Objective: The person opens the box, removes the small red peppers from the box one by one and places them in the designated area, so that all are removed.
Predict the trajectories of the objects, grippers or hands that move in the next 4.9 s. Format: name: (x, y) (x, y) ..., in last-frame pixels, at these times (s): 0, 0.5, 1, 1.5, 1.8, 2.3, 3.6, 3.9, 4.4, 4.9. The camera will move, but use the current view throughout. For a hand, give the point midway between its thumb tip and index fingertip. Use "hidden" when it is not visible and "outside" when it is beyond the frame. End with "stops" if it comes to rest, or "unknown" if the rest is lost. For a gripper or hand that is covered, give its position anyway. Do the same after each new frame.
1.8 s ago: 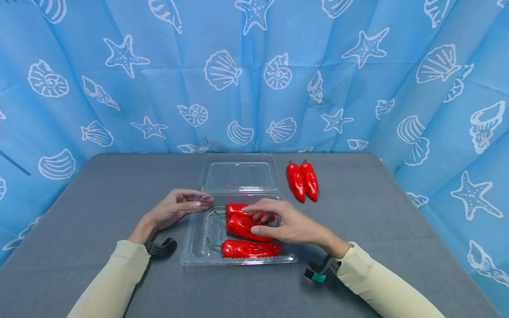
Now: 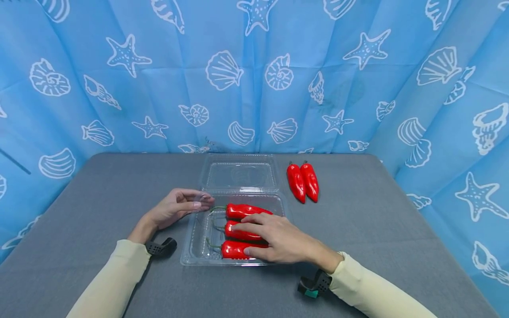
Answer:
red pepper: (247, 233) (247, 231) (249, 230) (250, 222) (252, 215) (262, 197) (298, 166) (305, 164) (319, 164) (324, 168)
right hand: (245, 243) (246, 247) (246, 242) (248, 232) (251, 224) (263, 207) (300, 170) (306, 165) (319, 161) (325, 163)

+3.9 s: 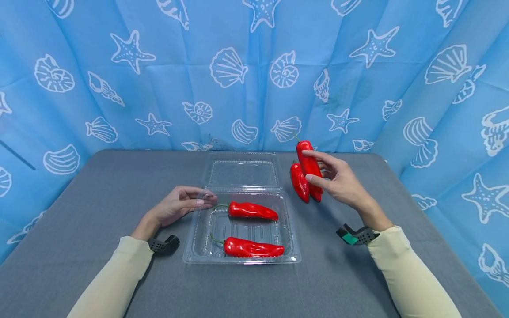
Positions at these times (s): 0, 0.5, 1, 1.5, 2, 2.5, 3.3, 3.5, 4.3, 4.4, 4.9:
red pepper: (309, 163) (324, 163) (329, 167) (332, 170) (333, 178) (331, 179) stops
right hand: (311, 165) (324, 160) (330, 163) (334, 166) (334, 174) (332, 177) (331, 175) (330, 175) (335, 170) (336, 170) (332, 168)

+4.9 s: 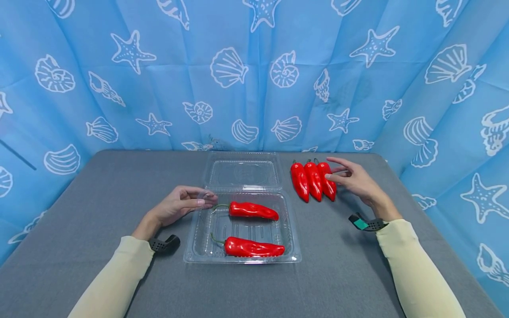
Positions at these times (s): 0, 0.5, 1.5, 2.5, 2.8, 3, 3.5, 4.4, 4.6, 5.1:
right hand: (332, 167) (324, 168) (297, 181) (268, 202) (263, 205) (260, 206) (258, 207) (255, 211) (253, 216) (253, 219)

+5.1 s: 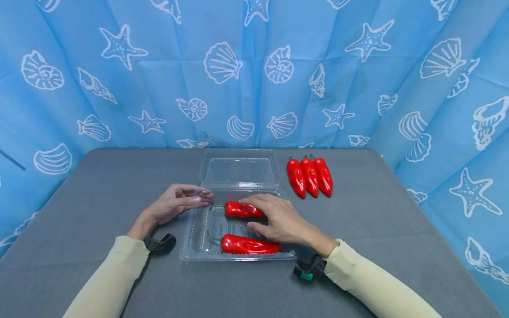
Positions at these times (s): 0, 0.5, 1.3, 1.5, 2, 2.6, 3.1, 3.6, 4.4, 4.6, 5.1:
red pepper: (247, 209) (248, 213) (249, 217) (248, 217) (249, 217) (248, 212) (249, 200) (263, 182) (281, 169) (282, 167) (289, 163)
right hand: (249, 216) (250, 216) (249, 224) (249, 225) (248, 225) (247, 220) (250, 207) (266, 184) (284, 170) (286, 168) (293, 161)

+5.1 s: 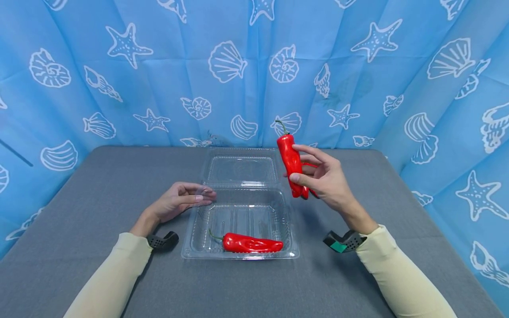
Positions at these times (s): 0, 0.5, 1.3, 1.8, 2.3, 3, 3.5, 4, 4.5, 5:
red pepper: (293, 163) (296, 161) (298, 158) (298, 157) (314, 150) (329, 149) (336, 152) (343, 159) (344, 173) (341, 177)
right hand: (297, 161) (301, 157) (304, 157) (305, 158) (319, 150) (334, 146) (340, 149) (347, 154) (348, 167) (344, 172)

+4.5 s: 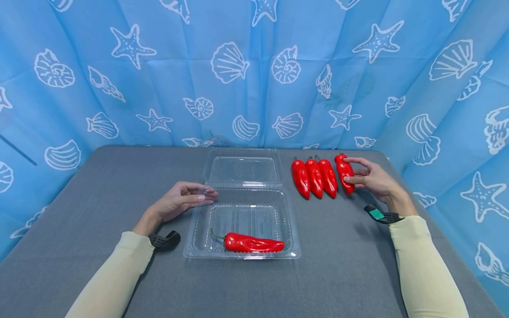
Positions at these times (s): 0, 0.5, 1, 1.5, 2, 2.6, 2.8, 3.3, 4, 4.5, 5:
right hand: (349, 167) (346, 172) (345, 173) (344, 173) (342, 172) (345, 170) (345, 169) (343, 163) (324, 164) (311, 171) (300, 179)

